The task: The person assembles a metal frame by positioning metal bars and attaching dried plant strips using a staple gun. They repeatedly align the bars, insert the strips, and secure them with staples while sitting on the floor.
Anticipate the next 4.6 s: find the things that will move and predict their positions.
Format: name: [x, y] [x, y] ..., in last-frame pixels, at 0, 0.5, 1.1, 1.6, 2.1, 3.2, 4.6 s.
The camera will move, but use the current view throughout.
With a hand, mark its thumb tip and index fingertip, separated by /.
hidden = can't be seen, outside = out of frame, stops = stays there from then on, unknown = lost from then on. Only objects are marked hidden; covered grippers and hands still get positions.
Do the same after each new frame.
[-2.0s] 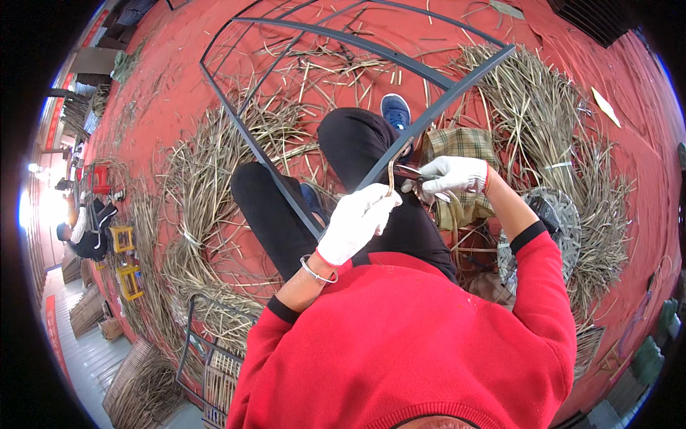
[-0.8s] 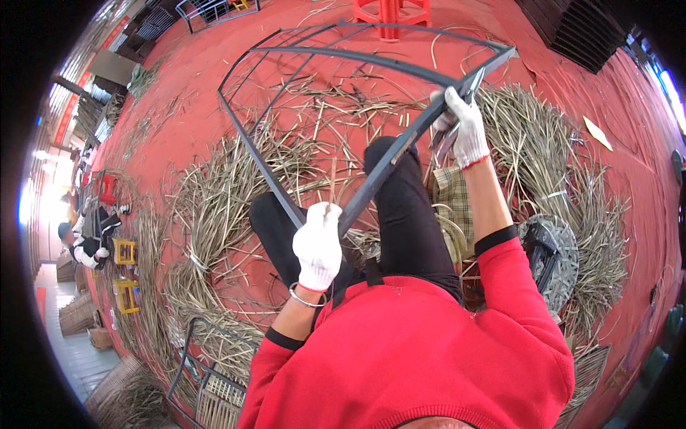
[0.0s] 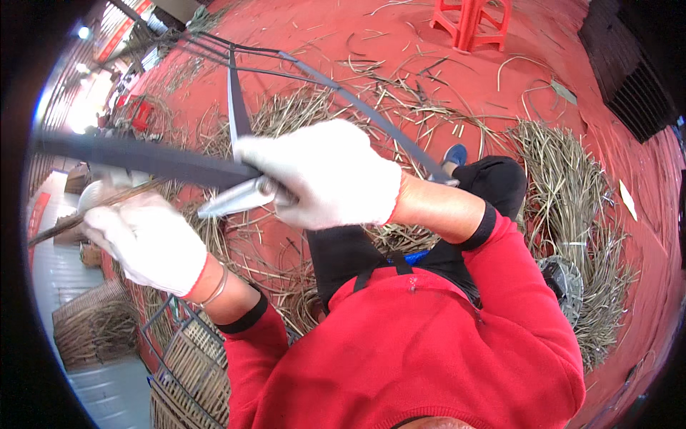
dark gray metal frame: [236, 113] [269, 174] [297, 156] [317, 164] [318, 168] [322, 164] [312, 174]
dried plant strip: [102, 207] [243, 303] [359, 201] [407, 200] [404, 201] [412, 198] [419, 198]
metal scissors: [249, 196] [334, 239] [385, 236] [461, 174] [449, 171] [496, 240] hidden
black pneumatic staple gun: [554, 282] [554, 282] [554, 282] [554, 282] [554, 282] [554, 282] [483, 168]
left hand: [102, 197]/[114, 178] [235, 307]/[241, 294] [358, 205]/[364, 204] [412, 193]/[404, 210] [408, 199]/[400, 205] [413, 196]/[399, 215] [421, 192]/[415, 215]
right hand: [281, 184]/[255, 162] [333, 245]/[329, 238] [371, 240]/[363, 231] [445, 182]/[451, 180] [433, 182]/[443, 181] [484, 240]/[497, 243] [494, 193]/[498, 180]

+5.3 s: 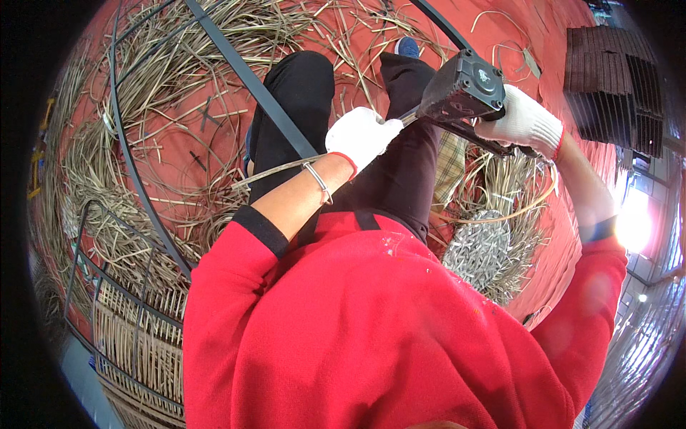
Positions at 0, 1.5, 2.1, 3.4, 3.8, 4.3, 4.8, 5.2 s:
dark gray metal frame: [252, 84] [240, 68] [240, 79] [234, 71] [226, 65] [287, 33] [343, 20] [345, 10]
dried plant strip: [381, 132] [377, 135] [363, 142] [357, 147] [368, 139] [393, 108] [391, 98] [388, 106]
metal scissors: hidden hidden hidden hidden hidden hidden [425, 163] [400, 166]
black pneumatic staple gun: [467, 99] [463, 102] [442, 112] [425, 111] [505, 146] [496, 243] [482, 242] [482, 242]
left hand: [399, 125]/[380, 146] [392, 128]/[377, 155] [377, 139]/[359, 154] [375, 138]/[357, 153] [365, 142]/[347, 163] [380, 112]/[364, 135] [381, 101]/[369, 123] [383, 109]/[368, 137]
right hand: [478, 126]/[475, 119] [478, 131]/[471, 121] [459, 146]/[456, 136] [452, 136]/[449, 127] [495, 166]/[495, 149] [484, 243]/[493, 250] [464, 197]/[469, 195] [390, 176]/[392, 184]

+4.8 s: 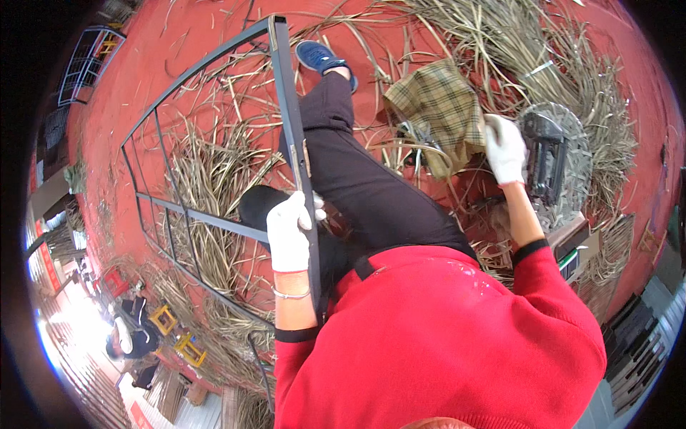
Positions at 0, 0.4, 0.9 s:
dark gray metal frame: [209, 220] [203, 209] [194, 219]
metal scissors: [420, 136] [423, 136] [444, 108]
left hand: [295, 196]/[304, 223] [296, 210]/[307, 241] [294, 213]/[309, 213]
right hand: [485, 130]/[490, 120] [426, 149]/[437, 151] [441, 108]/[445, 103]

